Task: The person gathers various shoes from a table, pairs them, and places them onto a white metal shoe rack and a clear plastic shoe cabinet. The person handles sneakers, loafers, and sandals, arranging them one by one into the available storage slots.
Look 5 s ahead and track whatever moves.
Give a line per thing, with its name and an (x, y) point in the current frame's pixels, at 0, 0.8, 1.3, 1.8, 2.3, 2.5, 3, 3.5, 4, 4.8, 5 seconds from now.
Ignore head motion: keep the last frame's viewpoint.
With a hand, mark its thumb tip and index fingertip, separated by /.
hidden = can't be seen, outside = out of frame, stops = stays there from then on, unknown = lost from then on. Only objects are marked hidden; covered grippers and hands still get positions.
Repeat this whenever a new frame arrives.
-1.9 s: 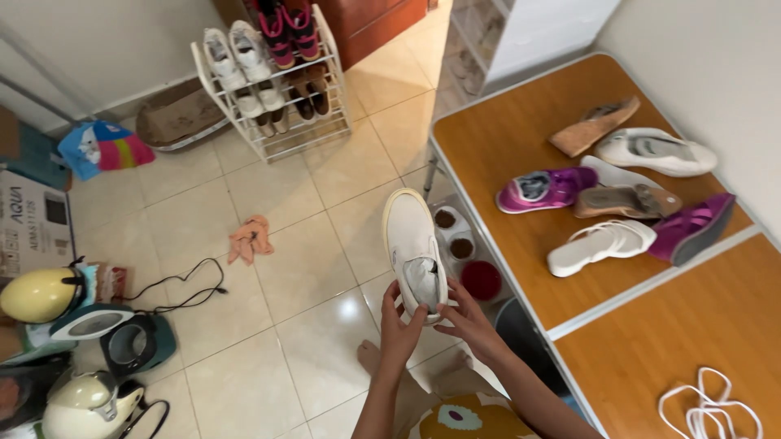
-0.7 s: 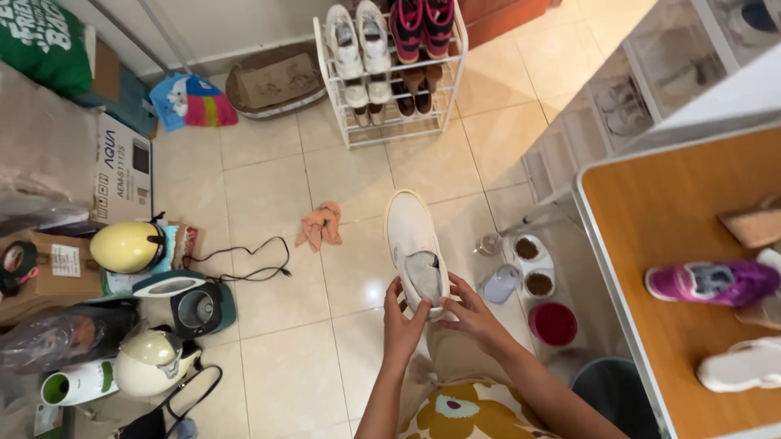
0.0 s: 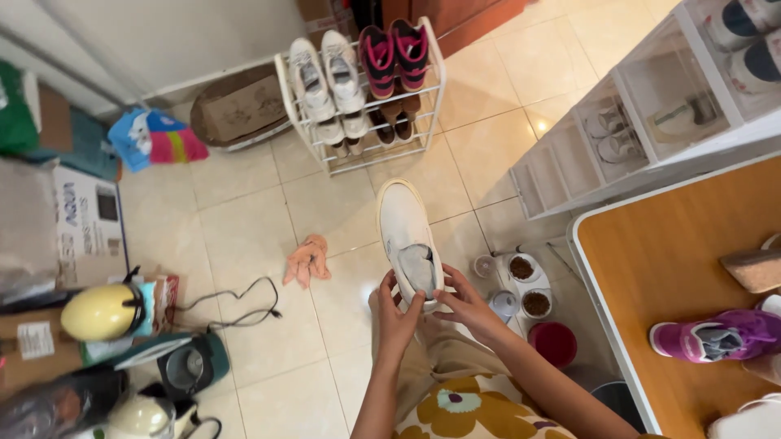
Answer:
white slip-on sneaker: (410, 241) (455, 146) (525, 121) (587, 98) (565, 131) (554, 147) (539, 169) (534, 175) (520, 181) (556, 146) (563, 139)
clear plastic cabinet door: (548, 180) (548, 180) (548, 180) (548, 180) (548, 180) (548, 180) (548, 180) (562, 166) (545, 173) (564, 146) (564, 146)
left hand: (421, 289)/(388, 268) (432, 189)/(426, 160) (492, 149)/(495, 130) (554, 107)/(556, 96) (552, 113)/(550, 119) (560, 125)/(554, 132) (581, 140)/(579, 142) (590, 141)/(588, 141) (546, 155)/(543, 157) (519, 143)/(523, 143) (534, 140)/(540, 136)
right hand: (432, 292)/(437, 265) (441, 180)/(461, 178) (516, 132)/(524, 144) (562, 114)/(572, 126) (540, 134)/(550, 150) (530, 151)/(542, 165) (519, 179)/(532, 187) (515, 184)/(526, 190) (502, 189)/(516, 198) (548, 153)/(553, 162) (564, 145)/(564, 155)

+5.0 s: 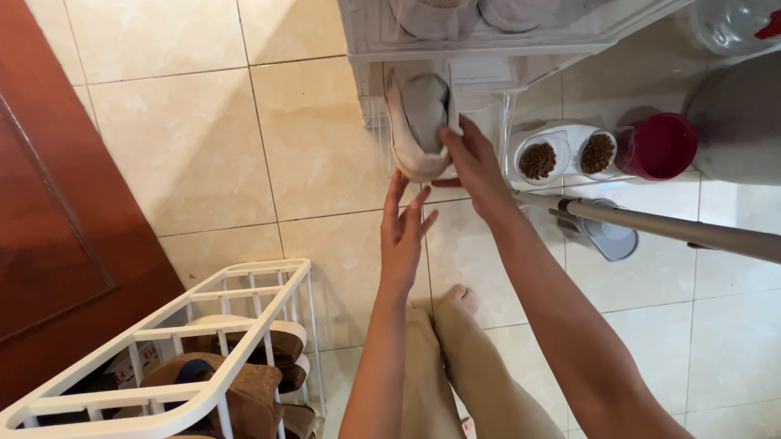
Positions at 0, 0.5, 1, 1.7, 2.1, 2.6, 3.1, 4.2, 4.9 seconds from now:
white slip-on sneaker: (421, 116) (416, 87) (419, 66) hidden hidden hidden hidden hidden hidden
left hand: (415, 202)/(398, 169) (420, 157)/(390, 113) (418, 122)/(400, 69) (593, 335)/(557, 260) outside unknown
right hand: (444, 126)/(449, 113) (443, 149)/(442, 106) (441, 126)/(436, 69) (638, 341)/(650, 263) outside unknown

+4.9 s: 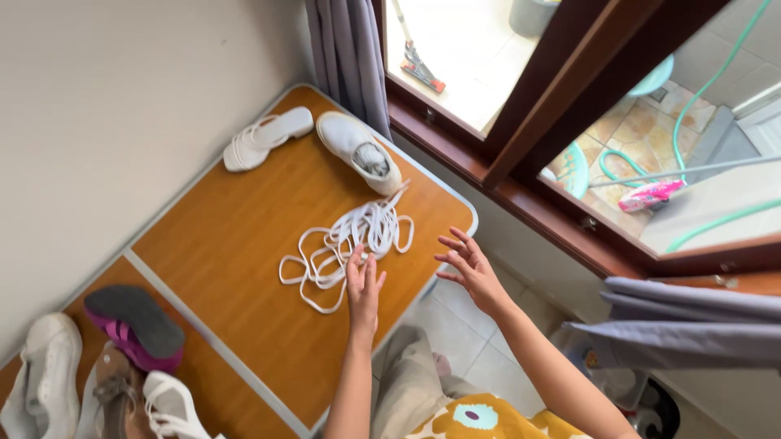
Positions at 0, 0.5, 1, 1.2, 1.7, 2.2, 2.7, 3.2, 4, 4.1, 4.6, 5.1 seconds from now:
white slip-on sneaker: (359, 152) (359, 152) (360, 149) (356, 159) (352, 249) (350, 382) outside outside outside outside outside outside
left hand: (372, 260)/(360, 246) (366, 169)/(349, 168) (373, 174)/(355, 170) (373, 182)/(352, 179) (384, 279)/(356, 271) (396, 405)/(358, 409) outside outside outside outside outside outside
right hand: (449, 253)/(451, 227) (382, 149)/(393, 143) (378, 160)/(380, 143) (378, 173)/(380, 156) (383, 262)/(380, 242) (392, 395)/(375, 365) outside outside outside outside outside outside

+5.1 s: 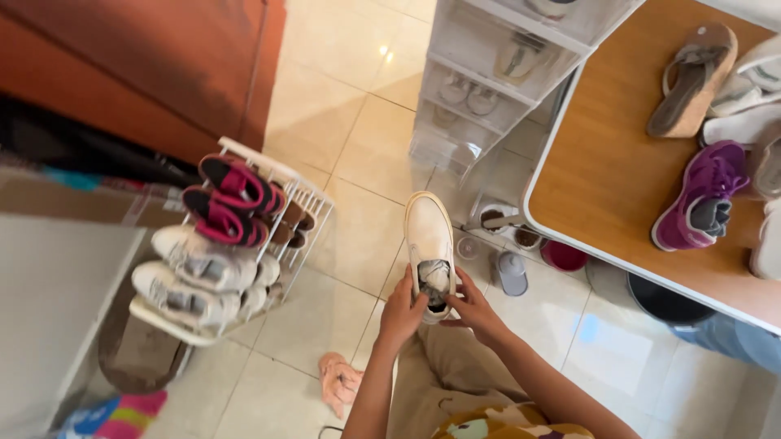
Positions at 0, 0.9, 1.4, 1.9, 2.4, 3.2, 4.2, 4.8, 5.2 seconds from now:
white slip-on sneaker: (430, 255) (437, 168) (435, 159) (454, 145) (461, 134) (465, 123) (466, 118) (466, 118) hidden
clear plastic cabinet door: (437, 155) (437, 155) (437, 155) (437, 155) (437, 155) (437, 155) (444, 154) (460, 130) (462, 130)
left hand: (423, 296)/(409, 264) (422, 199)/(417, 180) (423, 182)/(421, 167) (439, 165)/(440, 148) (451, 139)/(452, 129) (417, 164)/(413, 164) (418, 158)/(415, 152) (428, 119)/(432, 107) (431, 117)/(435, 99)
right hand: (443, 297)/(455, 266) (439, 198)/(452, 188) (413, 191)/(445, 182) (430, 183)/(460, 170) (445, 163)/(469, 153) (459, 139)/(477, 133) (472, 157)/(476, 145) (484, 147)/(490, 138) (482, 140)/(495, 126)

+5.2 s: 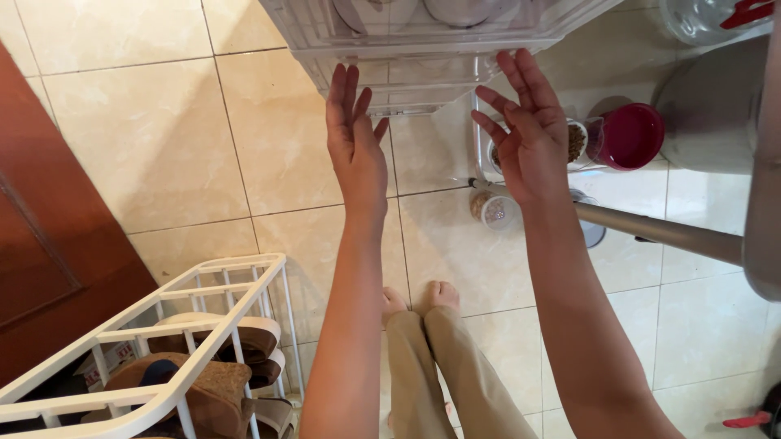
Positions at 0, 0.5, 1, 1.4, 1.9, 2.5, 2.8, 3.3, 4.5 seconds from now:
clear plastic cabinet door: (421, 77) (407, 91) (407, 91) (407, 91) (407, 91) hidden hidden hidden hidden
left hand: (359, 121)/(339, 68) (435, 215)/(404, 161) outside outside unknown
right hand: (505, 106)/(520, 53) (539, 205)/(549, 148) outside unknown

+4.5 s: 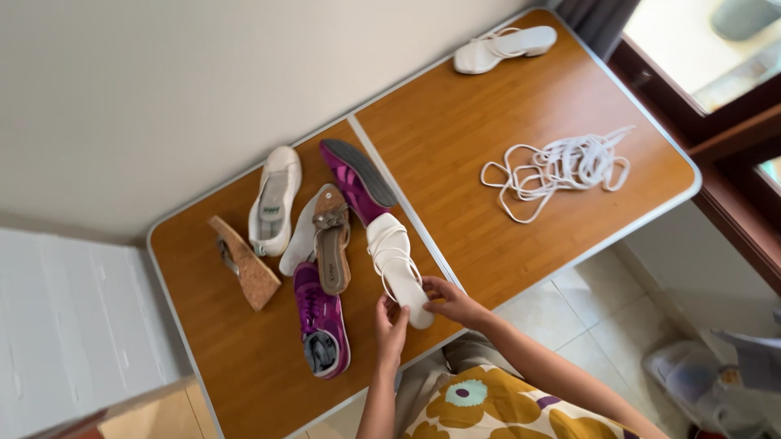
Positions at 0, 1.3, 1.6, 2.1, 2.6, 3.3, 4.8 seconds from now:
white strappy sandal: (399, 270) (580, 214) (572, 180) (548, 132) (536, 112) (526, 112) (538, 232)
white strappy sandal: (504, 49) (504, 49) (504, 49) (504, 49) (504, 49) (501, 47) (554, 186)
left hand: (412, 305)/(390, 289) (599, 244)/(589, 235) (594, 205)/(582, 197) (578, 146)/(553, 142) (565, 121)/(554, 125) (557, 113)/(547, 120) (587, 241)/(562, 240)
right hand: (419, 307)/(412, 277) (690, 244)/(665, 227) (706, 194)/(679, 182) (654, 129)/(638, 119) (597, 48)/(587, 44) (536, 31)/(529, 20) (600, 185)/(595, 175)

